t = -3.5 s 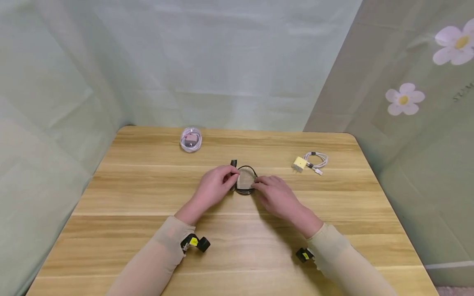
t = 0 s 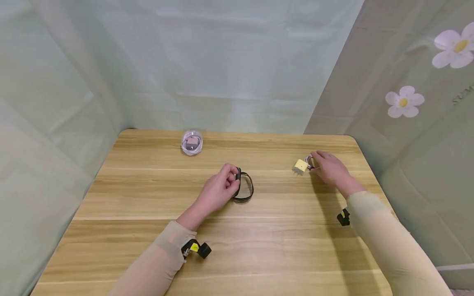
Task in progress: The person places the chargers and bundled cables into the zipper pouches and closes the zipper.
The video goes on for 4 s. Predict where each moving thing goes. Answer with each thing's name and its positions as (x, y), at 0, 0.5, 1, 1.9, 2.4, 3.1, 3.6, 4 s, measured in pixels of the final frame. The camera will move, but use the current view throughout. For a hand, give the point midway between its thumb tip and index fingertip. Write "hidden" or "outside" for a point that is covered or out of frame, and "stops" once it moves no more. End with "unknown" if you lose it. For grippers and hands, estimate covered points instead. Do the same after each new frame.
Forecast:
coiled white cable with black ties: (313, 162) (312, 162) (312, 166) (316, 169) (319, 168) (308, 161) (289, 163) (271, 166)
right hand: (304, 161) (303, 163) (304, 165) (307, 171) (311, 168) (297, 161) (278, 162) (260, 166)

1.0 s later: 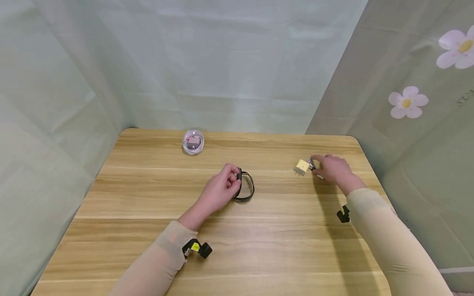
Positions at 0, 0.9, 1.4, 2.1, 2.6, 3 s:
coiled white cable with black ties: (314, 166) (318, 170) (321, 168) (310, 161) (291, 163) (273, 166)
right hand: (306, 165) (309, 171) (313, 168) (299, 161) (280, 162) (262, 166)

